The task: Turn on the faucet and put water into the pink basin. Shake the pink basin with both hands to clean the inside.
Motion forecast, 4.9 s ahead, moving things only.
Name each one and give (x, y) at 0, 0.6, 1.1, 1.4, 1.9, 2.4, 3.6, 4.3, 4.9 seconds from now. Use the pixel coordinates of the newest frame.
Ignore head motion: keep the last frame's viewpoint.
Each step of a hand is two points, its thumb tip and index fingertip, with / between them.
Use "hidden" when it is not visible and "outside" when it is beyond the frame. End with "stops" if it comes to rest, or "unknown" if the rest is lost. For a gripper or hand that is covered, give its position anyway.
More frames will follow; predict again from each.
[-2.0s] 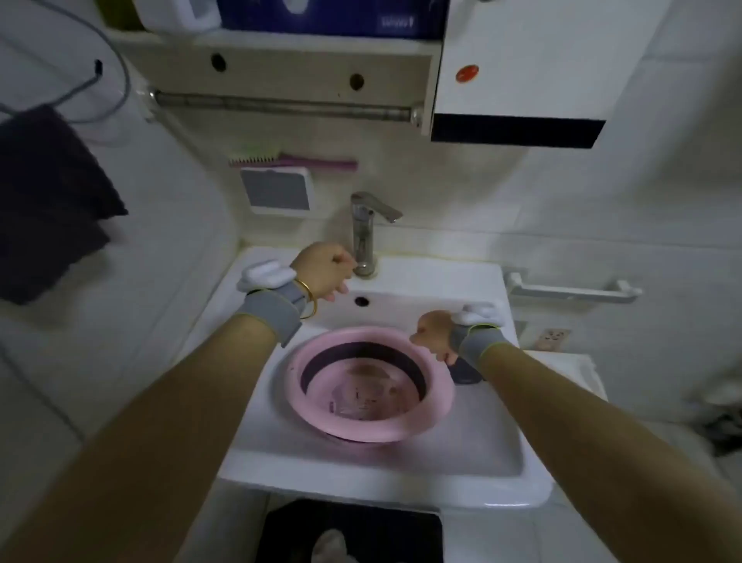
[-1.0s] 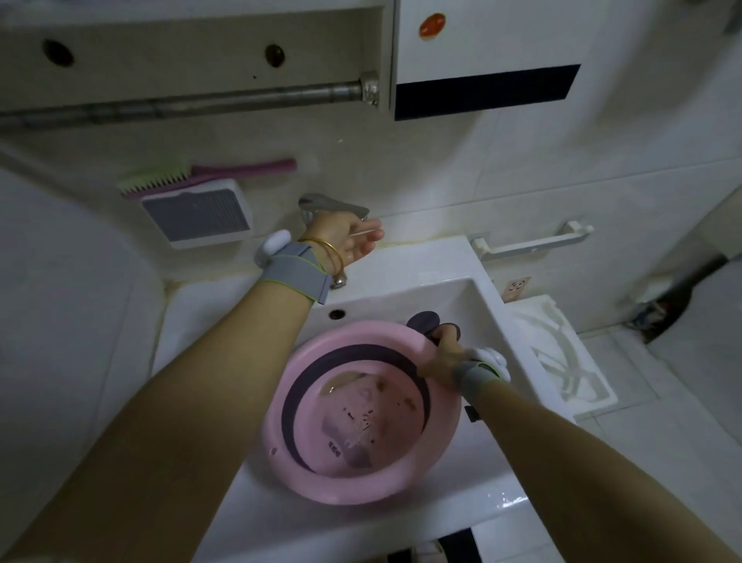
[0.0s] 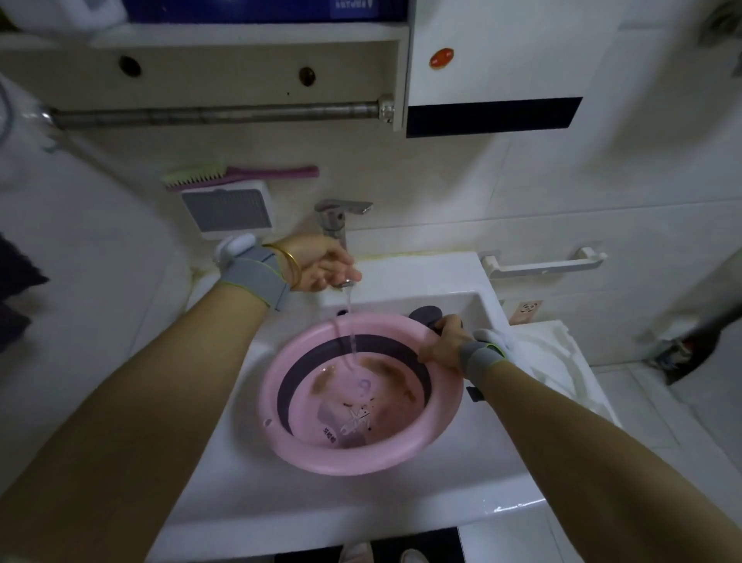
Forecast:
pink collapsible basin: (361, 392) (378, 392) (373, 370) (355, 372) (334, 381) (333, 386) (403, 387) (401, 381) (407, 380)
left hand: (345, 259)/(351, 265) (293, 403)/(282, 414) (295, 403)/(298, 400) (272, 373)/(272, 362) (267, 342)/(253, 339) (253, 384)/(252, 380) (289, 388)/(287, 388) (302, 391)/(300, 390) (321, 373)/(323, 357)
right hand: (415, 359)/(438, 328) (436, 342)/(460, 309) (429, 338)/(454, 295) (437, 363)/(456, 343) (400, 397)/(416, 398) (399, 352)/(412, 352) (380, 319)/(374, 305) (396, 308)/(397, 294) (417, 314)/(432, 298)

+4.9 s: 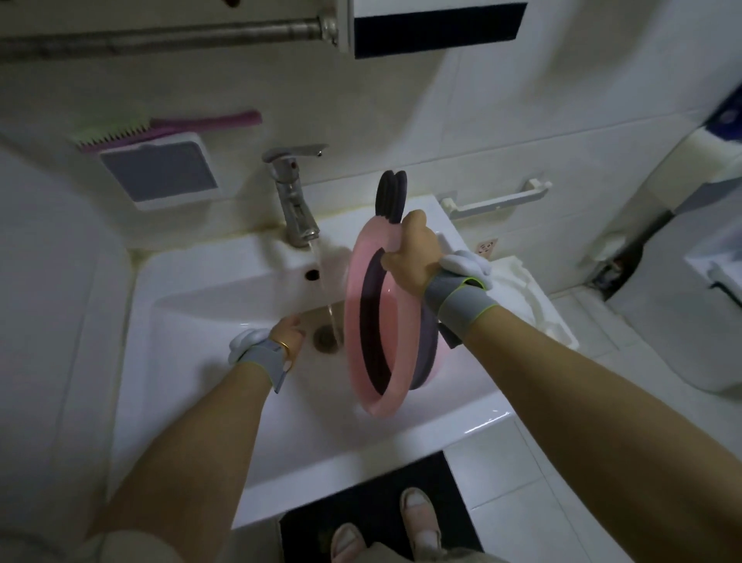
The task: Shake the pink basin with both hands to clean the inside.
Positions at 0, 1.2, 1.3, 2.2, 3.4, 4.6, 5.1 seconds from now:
pink collapsible basin: (392, 317) (399, 327) (398, 329) (355, 358) (317, 352) (338, 363) (343, 368)
left hand: (298, 338)/(297, 323) (320, 343)/(327, 338) (319, 341)/(321, 332) (271, 352)/(271, 350) (248, 326)/(226, 317) (276, 382)/(243, 350) (280, 388)/(245, 361)
right hand: (390, 253)/(403, 234) (400, 261)/(414, 242) (399, 262)/(414, 243) (417, 324)/(428, 326) (285, 423)/(283, 440) (325, 400)/(344, 412) (330, 395)/(337, 402)

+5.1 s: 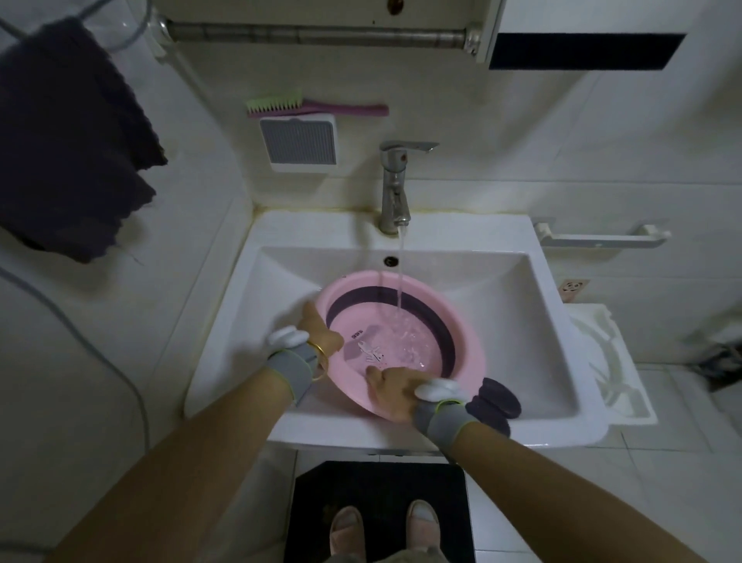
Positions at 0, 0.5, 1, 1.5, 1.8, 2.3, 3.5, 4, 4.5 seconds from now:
pink collapsible basin: (398, 346) (407, 344) (384, 331) (379, 333) (388, 338) (396, 337) (405, 330) (403, 330) (386, 330)
left hand: (341, 344)/(317, 314) (368, 336)/(337, 310) (339, 311)/(320, 274) (334, 311)/(317, 277) (356, 314)/(325, 285) (362, 321)/(335, 271) unknown
right hand: (381, 363)/(384, 374) (398, 359)/(402, 383) (382, 359)/(385, 385) (378, 357)/(378, 391) (406, 361)/(410, 382) (414, 367)/(416, 381) (394, 355)/(401, 373) (407, 377)/(409, 363) (403, 375)/(408, 396)

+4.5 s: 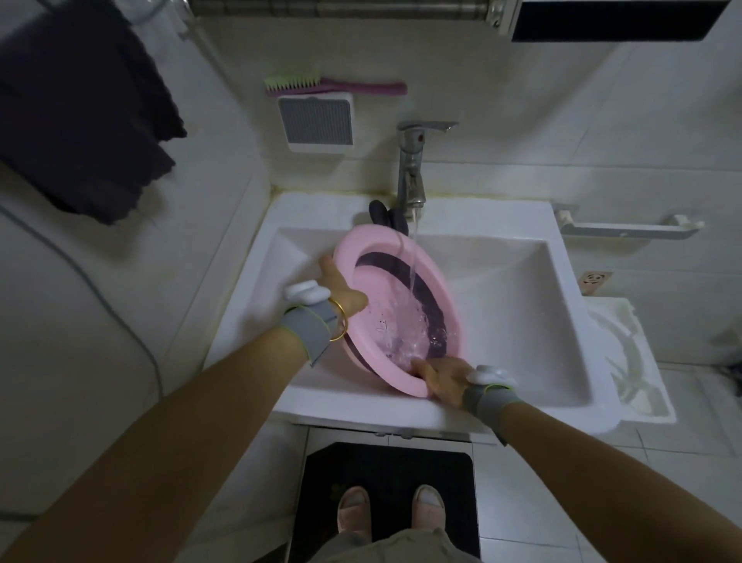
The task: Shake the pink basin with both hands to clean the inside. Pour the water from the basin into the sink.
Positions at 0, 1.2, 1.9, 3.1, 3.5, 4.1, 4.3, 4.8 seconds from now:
pink collapsible basin: (397, 311) (417, 319) (478, 302) (403, 296) (371, 295) (393, 292) (408, 286) (456, 278)
left hand: (369, 305)/(336, 263) (365, 294)/(349, 301) (420, 354)/(414, 364) unknown
right hand: (411, 356)/(416, 377) (506, 322)/(507, 334) (551, 263)/(564, 260) (451, 363)/(455, 346) (424, 368)/(414, 360) (459, 316)/(459, 320) (485, 290)/(490, 292) (522, 252)/(535, 246)

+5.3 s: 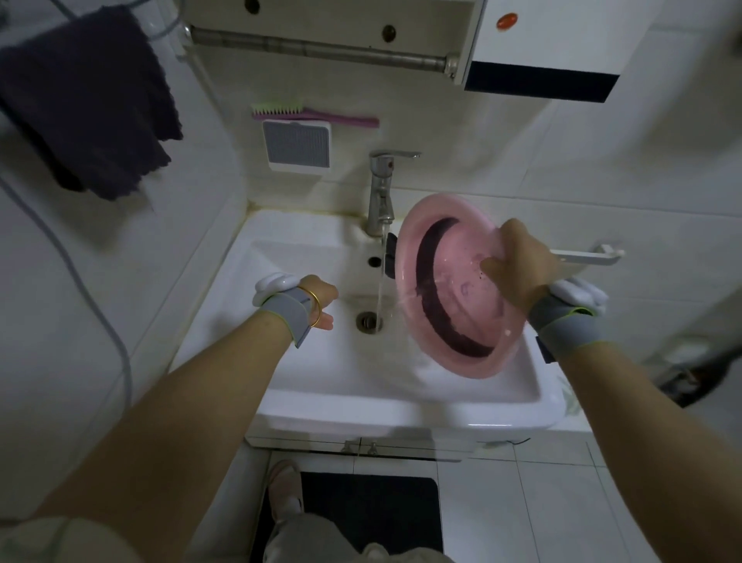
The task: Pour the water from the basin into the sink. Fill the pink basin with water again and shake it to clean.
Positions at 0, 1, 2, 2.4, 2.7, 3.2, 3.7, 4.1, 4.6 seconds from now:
pink collapsible basin: (459, 286) (451, 304) (440, 329) (449, 298) (450, 283) (434, 291) (390, 302) (360, 309) (356, 314)
left hand: (337, 297)/(329, 298) (347, 305)/(337, 305) (368, 328)/(351, 327) (378, 317)/(368, 317) (365, 315)/(385, 313) (362, 290)/(360, 292) (337, 280)/(317, 265) (332, 270)/(312, 248) (349, 245)/(329, 233)
right hand: (487, 260)/(502, 247) (482, 271)/(493, 260) (514, 321)/(515, 316) (521, 270)/(526, 266) (515, 268)/(525, 265) (488, 320)/(503, 319) (437, 353)/(439, 352) (415, 370)/(418, 364) (405, 364)/(411, 365)

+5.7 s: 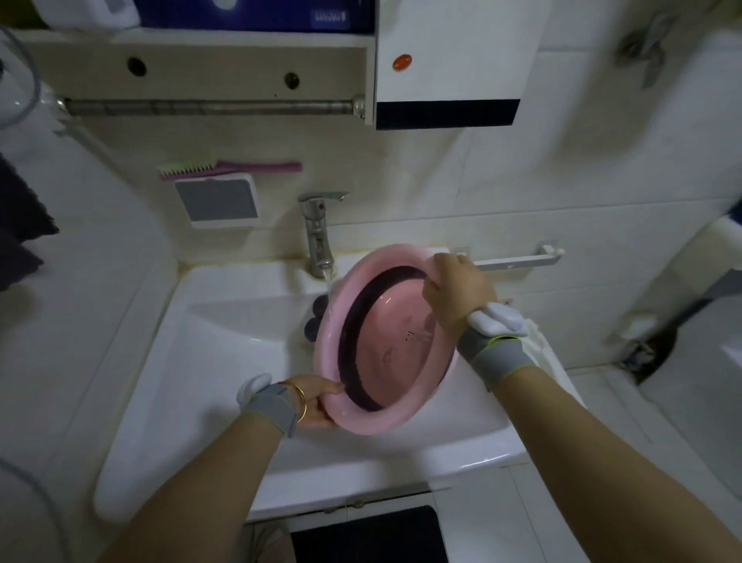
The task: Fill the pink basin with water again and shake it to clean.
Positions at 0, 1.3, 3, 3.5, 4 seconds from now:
pink collapsible basin: (387, 339) (336, 363) (350, 382) (358, 365) (367, 369)
left hand: (346, 393)/(349, 397) (264, 309)/(264, 316) (284, 379)/(266, 370) (300, 267)/(289, 244) (330, 226)/(334, 189)
right hand: (435, 275)/(437, 269) (394, 394)/(394, 388) (411, 384)/(418, 382) (421, 368)/(426, 352) (428, 359)/(429, 340)

